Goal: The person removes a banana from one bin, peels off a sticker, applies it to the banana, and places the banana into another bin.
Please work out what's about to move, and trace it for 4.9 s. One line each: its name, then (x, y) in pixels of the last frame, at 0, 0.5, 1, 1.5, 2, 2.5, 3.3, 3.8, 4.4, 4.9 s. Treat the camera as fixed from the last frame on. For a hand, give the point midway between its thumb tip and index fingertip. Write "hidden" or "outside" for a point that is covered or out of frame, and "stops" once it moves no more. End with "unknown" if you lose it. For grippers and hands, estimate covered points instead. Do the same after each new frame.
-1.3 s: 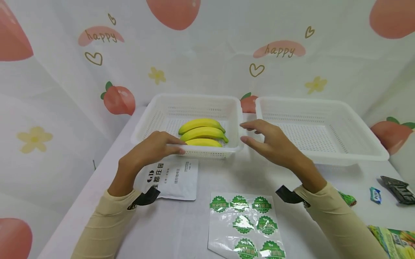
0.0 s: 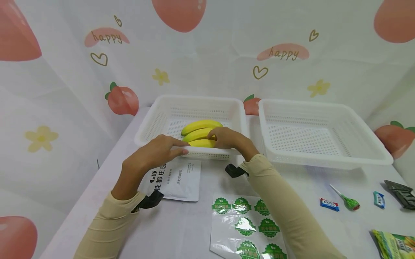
yellow banana: (202, 144) (208, 128) (194, 144) (194, 144) (194, 144) (191, 145) (197, 139) (216, 124) (244, 172) (248, 174)
right hand: (208, 144) (215, 131) (233, 130) (207, 139) (190, 145) (189, 148) (200, 142) (229, 134) (259, 177) (262, 179)

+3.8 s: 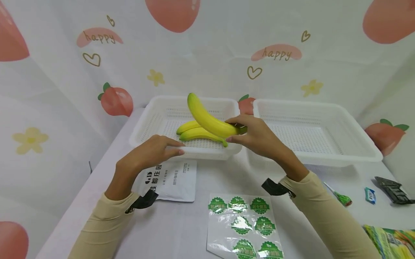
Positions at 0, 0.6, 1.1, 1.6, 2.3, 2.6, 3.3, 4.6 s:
yellow banana: (211, 124) (239, 171) (243, 173) (242, 172) (241, 173) (242, 175) (244, 173) (244, 173)
round green sticker: (218, 205) (218, 205) (218, 205) (218, 205) (218, 205) (218, 205) (220, 199) (234, 190)
left hand: (181, 151) (182, 150) (182, 150) (184, 150) (214, 203) (213, 204) (217, 198) (222, 206)
right hand: (224, 134) (254, 176) (258, 178) (253, 176) (255, 180) (253, 183) (230, 198) (244, 197)

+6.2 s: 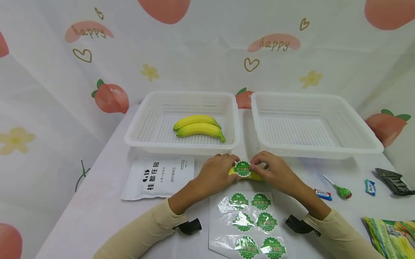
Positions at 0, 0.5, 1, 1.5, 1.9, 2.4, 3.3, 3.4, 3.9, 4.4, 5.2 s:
yellow banana: (244, 173) (243, 172) (244, 171) (244, 174) (244, 175) (245, 175) (248, 177) (252, 177) (301, 147) (294, 125) (289, 136)
round green sticker: (243, 169) (242, 169) (242, 171) (242, 173) (242, 175) (243, 175) (249, 175) (253, 175) (305, 146) (296, 123) (291, 134)
left hand: (238, 171) (237, 173) (239, 173) (241, 176) (239, 177) (248, 167) (267, 143) stops
right hand: (249, 170) (249, 171) (243, 173) (242, 176) (243, 178) (245, 179) (254, 179) (261, 179) (313, 151) (305, 128) (299, 137)

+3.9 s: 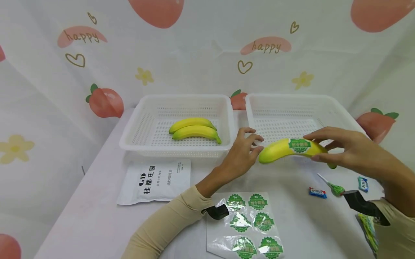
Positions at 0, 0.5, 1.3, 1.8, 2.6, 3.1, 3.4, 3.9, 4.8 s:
yellow banana: (295, 147) (287, 125) (284, 136) (282, 142) (279, 144) stops
round green sticker: (299, 145) (290, 123) (285, 134) (283, 141) hidden hidden hidden hidden (283, 141)
left hand: (262, 145) (263, 146) (263, 146) (263, 146) (263, 147) (258, 152) (215, 146) (191, 150) (192, 150)
right hand: (307, 150) (299, 127) (294, 137) (293, 138) (274, 140) (272, 145) (272, 146) (271, 144) (200, 122)

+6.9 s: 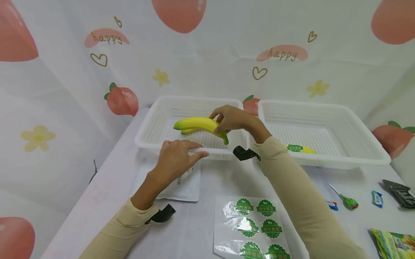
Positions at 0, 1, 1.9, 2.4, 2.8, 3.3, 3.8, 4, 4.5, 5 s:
yellow banana: (203, 124) (244, 158) (250, 174) (251, 173) stops
round green sticker: (244, 206) (244, 206) (244, 206) (244, 206) (244, 206) (244, 206) (242, 201) (243, 206) (244, 199) (243, 197)
white sheet of green stickers: (248, 229) (248, 229) (248, 229) (248, 229) (248, 229) (248, 229) (246, 220) (245, 227) (245, 222) (247, 219)
left hand: (203, 151) (202, 151) (214, 153) (236, 207) (233, 212) (232, 210) (230, 207) (234, 203) (237, 195) (237, 194)
right hand: (210, 126) (255, 164) (259, 178) (259, 176) (258, 174) (247, 195) (247, 199) (248, 198) (245, 192) (243, 203)

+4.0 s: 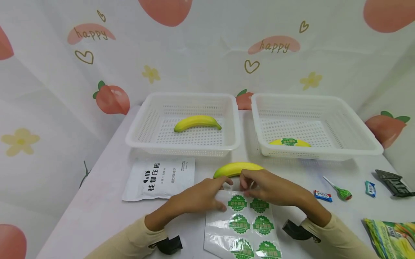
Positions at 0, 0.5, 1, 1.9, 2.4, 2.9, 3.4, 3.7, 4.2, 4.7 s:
round green sticker: (237, 203) (238, 196) (237, 194) (240, 185) (239, 180) (242, 168) (243, 168) (242, 168) (242, 170) (241, 173)
left hand: (228, 200) (232, 192) (231, 191) (234, 193) (232, 186) (238, 169) (237, 167) (235, 169) (238, 170) (239, 175)
right hand: (243, 195) (239, 189) (238, 201) (247, 190) (247, 179) (249, 168) (249, 168) (249, 168) (242, 172) (240, 176)

